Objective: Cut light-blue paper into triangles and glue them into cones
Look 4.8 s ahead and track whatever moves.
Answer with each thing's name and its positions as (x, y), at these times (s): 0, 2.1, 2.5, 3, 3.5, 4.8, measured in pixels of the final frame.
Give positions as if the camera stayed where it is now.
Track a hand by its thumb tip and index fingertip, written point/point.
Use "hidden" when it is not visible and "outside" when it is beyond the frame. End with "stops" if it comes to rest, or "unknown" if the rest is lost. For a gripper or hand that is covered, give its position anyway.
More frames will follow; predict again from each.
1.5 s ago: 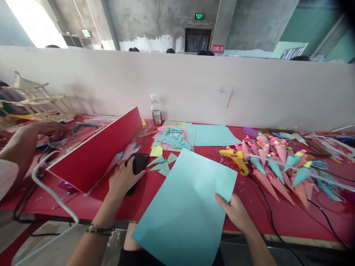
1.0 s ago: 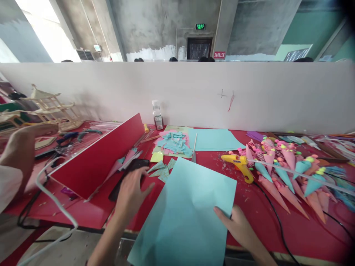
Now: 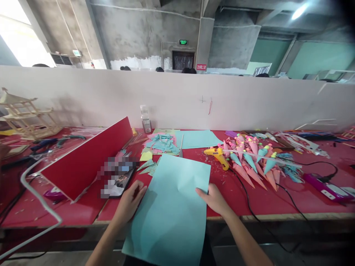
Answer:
light-blue paper sheet: (172, 207) (206, 197) (198, 200) (199, 204) (199, 172) (192, 193)
yellow and red scissors: (181, 154) (181, 159) (188, 147) (185, 145) hidden (181, 146)
left hand: (146, 187)/(140, 194) (179, 174)/(178, 174) (189, 151)/(187, 149) (188, 137)/(187, 138) (162, 179)/(165, 181) (178, 198)/(175, 178)
right hand: (196, 189)/(194, 189) (226, 193)/(223, 193) (219, 193)/(216, 191) (220, 194)/(217, 191) (229, 173)/(226, 169) (214, 219)/(194, 207)

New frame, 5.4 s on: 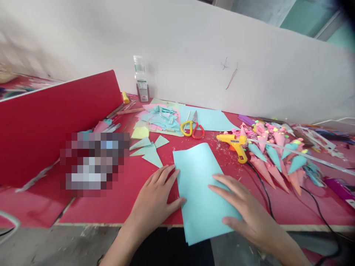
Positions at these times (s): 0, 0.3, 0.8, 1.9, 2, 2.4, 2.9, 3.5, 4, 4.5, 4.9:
light-blue paper sheet: (202, 191) (204, 192) (204, 192) (204, 192) (204, 192) (204, 190) (207, 177) (193, 158) (201, 151) (207, 151) (207, 153)
right hand: (218, 220)/(208, 187) (209, 189)/(201, 169) (209, 187)/(201, 168) (206, 188)/(200, 167) (206, 188)/(200, 167) (206, 185)/(202, 164) (219, 168)/(220, 150) (201, 169)/(208, 152) (207, 165)/(205, 161) (209, 166)/(207, 162) (209, 168)/(207, 163)

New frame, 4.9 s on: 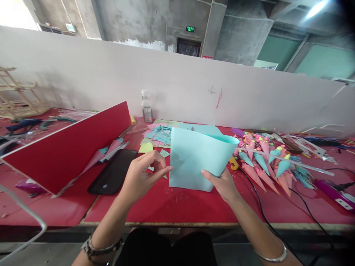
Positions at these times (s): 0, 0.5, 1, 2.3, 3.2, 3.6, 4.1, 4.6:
light-blue paper sheet: (198, 158) (197, 160) (195, 159) (193, 165) (193, 165) (192, 165) (183, 171) (183, 183)
left hand: (169, 166)/(160, 172) (163, 162)/(167, 165) (155, 155)/(160, 165) (182, 159)/(182, 161) (183, 156)/(184, 158) (182, 156)/(184, 157) (180, 156)/(169, 165) (185, 159)/(178, 154)
right hand: (202, 171)/(201, 168) (202, 172)/(200, 167) (200, 172)/(199, 166) (199, 174)/(196, 165) (199, 175)/(196, 166) (198, 175)/(196, 165) (245, 141)/(238, 121) (207, 156)/(223, 168)

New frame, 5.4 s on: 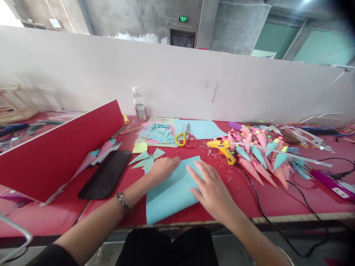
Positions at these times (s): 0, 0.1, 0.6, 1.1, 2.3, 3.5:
left hand: (178, 162)/(175, 166) (177, 163)/(175, 166) (175, 166)/(177, 166) (179, 172)/(185, 166) (154, 222)/(169, 193) (160, 219)/(169, 206)
right hand: (194, 186)/(189, 168) (186, 201)/(181, 181) (185, 250)/(178, 206) (184, 251)/(176, 207) (188, 241)/(180, 213) (185, 214)/(179, 200)

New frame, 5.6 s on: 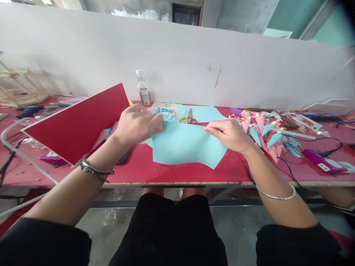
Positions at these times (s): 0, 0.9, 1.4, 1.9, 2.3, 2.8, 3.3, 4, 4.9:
light-blue paper sheet: (187, 144) (191, 149) (190, 151) (188, 153) (183, 147) (192, 148) (182, 154) (173, 146) (195, 130)
right hand: (205, 129)/(210, 138) (206, 131)/(213, 139) (206, 133)/(210, 140) (199, 135)/(201, 141) (190, 133)/(190, 136) (200, 132)/(200, 137) (189, 133)/(186, 138) (218, 124)/(212, 125) (229, 122)/(225, 126)

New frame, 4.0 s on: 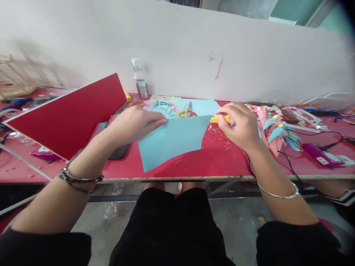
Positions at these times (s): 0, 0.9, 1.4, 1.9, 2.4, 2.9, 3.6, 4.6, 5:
light-blue paper sheet: (173, 140) (196, 123) (189, 116) (178, 119) (178, 129) (181, 131) (182, 133) (182, 134) (182, 118)
left hand: (162, 121)/(159, 127) (147, 106)/(152, 112) (155, 122)/(147, 135) (170, 105)/(162, 122) (190, 106)/(184, 116) (194, 109)/(188, 94) (194, 109)/(190, 91) (150, 94)/(153, 78) (166, 85)/(169, 88)
right hand: (221, 117)/(215, 118) (234, 114)/(229, 119) (230, 115)/(227, 121) (194, 136)/(196, 115) (180, 122)/(184, 114) (180, 123)/(183, 116) (180, 128)/(187, 120) (206, 98)/(204, 106) (197, 91)/(194, 99)

